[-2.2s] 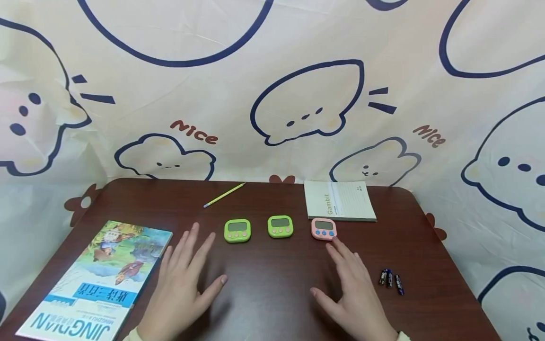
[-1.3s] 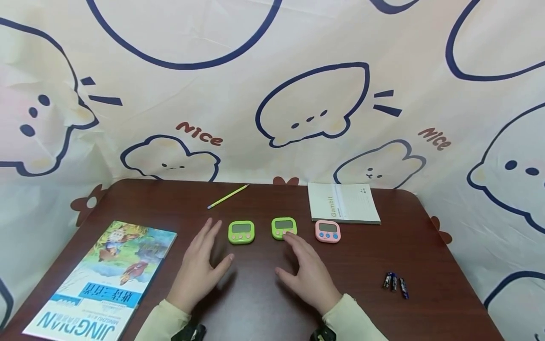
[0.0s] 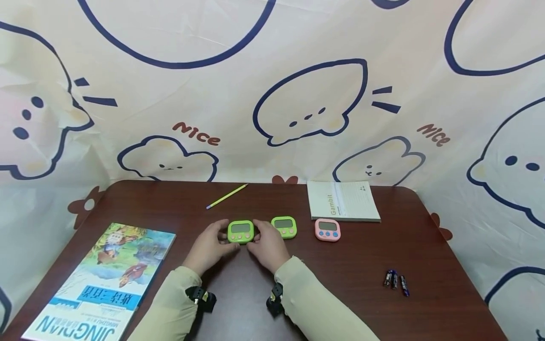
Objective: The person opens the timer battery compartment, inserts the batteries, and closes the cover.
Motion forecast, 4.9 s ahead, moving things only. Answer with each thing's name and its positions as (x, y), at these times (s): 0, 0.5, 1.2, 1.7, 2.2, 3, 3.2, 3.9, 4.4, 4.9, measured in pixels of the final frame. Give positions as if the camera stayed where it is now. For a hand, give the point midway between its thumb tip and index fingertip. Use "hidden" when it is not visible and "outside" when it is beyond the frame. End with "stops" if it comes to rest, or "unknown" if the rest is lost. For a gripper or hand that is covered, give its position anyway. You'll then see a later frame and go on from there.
green digital timer: (241, 231) (241, 232) (260, 243) (283, 247) (289, 251) (296, 264) (292, 268) (287, 258) (289, 264) (290, 267)
left hand: (227, 233) (229, 232) (246, 243) (270, 248) (276, 251) (277, 261) (274, 264) (270, 262) (272, 265) (283, 267)
right hand: (246, 232) (245, 232) (262, 244) (286, 250) (293, 253) (298, 261) (295, 263) (288, 260) (284, 265) (286, 265)

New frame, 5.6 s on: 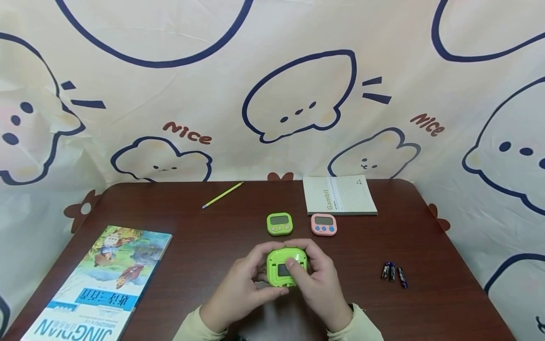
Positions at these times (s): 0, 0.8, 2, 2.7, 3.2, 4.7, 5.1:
green battery cover: (286, 255) (286, 252) (284, 253) (300, 244) (309, 252) (308, 279) (308, 280)
right hand: (279, 252) (275, 251) (286, 251) (302, 242) (307, 251) (306, 277) (306, 277)

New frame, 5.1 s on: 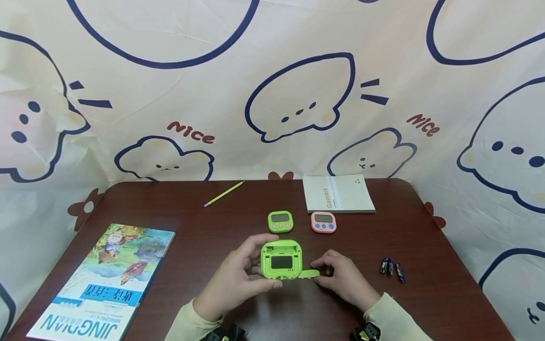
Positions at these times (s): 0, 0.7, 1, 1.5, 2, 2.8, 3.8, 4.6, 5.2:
black and blue battery: (399, 272) (399, 272) (399, 272) (399, 271) (404, 266) (358, 252) (291, 251) (284, 250) (284, 251)
right hand: (307, 273) (351, 270) (384, 263) (395, 275) (404, 270) (361, 254) (297, 253) (293, 246) (291, 250)

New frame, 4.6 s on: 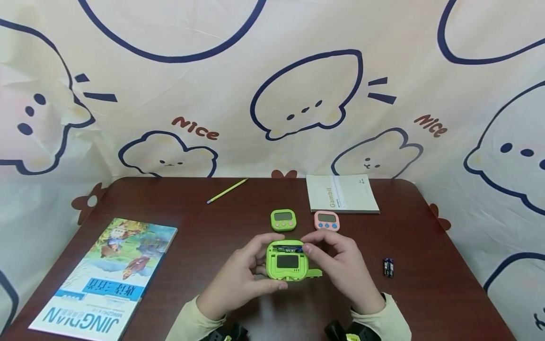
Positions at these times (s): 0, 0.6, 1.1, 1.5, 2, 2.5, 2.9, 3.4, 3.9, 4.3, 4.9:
green battery cover: (314, 273) (314, 273) (314, 273) (309, 274) (314, 269) (307, 251) (291, 232) (283, 229) (279, 239) (280, 245) (281, 238)
left hand: (281, 261) (284, 264) (279, 258) (278, 258) (278, 257) (278, 257) (278, 258) (278, 257) (278, 257) (279, 258) (275, 251)
right hand: (297, 245) (295, 250) (304, 249) (307, 268) (309, 272) (302, 252) (296, 235) (289, 229) (284, 237) (283, 242) (281, 254)

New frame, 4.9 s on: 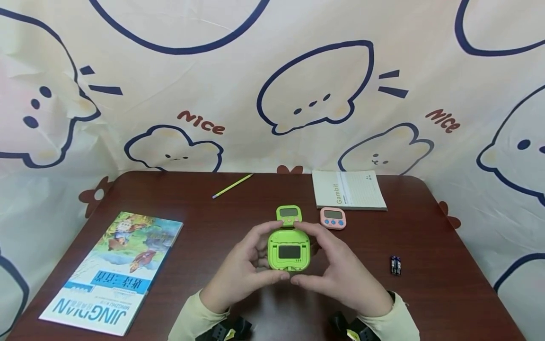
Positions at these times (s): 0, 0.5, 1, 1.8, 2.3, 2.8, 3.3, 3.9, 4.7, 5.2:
green digital timer: (289, 251) (289, 252) (288, 252) (291, 253) (289, 251) (285, 255) (287, 249) (287, 246) (255, 218) (243, 213)
left hand: (281, 249) (282, 253) (281, 253) (277, 253) (275, 250) (270, 247) (274, 241) (277, 246) (245, 219) (231, 214)
right hand: (287, 252) (287, 255) (286, 254) (291, 250) (284, 252) (284, 256) (286, 251) (287, 245) (257, 219) (242, 214)

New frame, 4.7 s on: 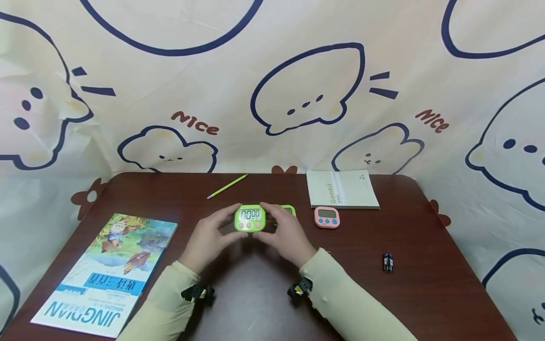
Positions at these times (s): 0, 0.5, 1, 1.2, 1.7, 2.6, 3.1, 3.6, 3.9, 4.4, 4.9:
green digital timer: (250, 218) (238, 213) (236, 217) stops
left hand: (239, 219) (226, 214) (225, 218) (224, 218) (224, 218) (225, 218) (229, 212) (260, 211) (272, 215) stops
right hand: (252, 218) (237, 214) (236, 218) (236, 218) (238, 212) (238, 215) (253, 215) (275, 206) (288, 208) (288, 211) (292, 212)

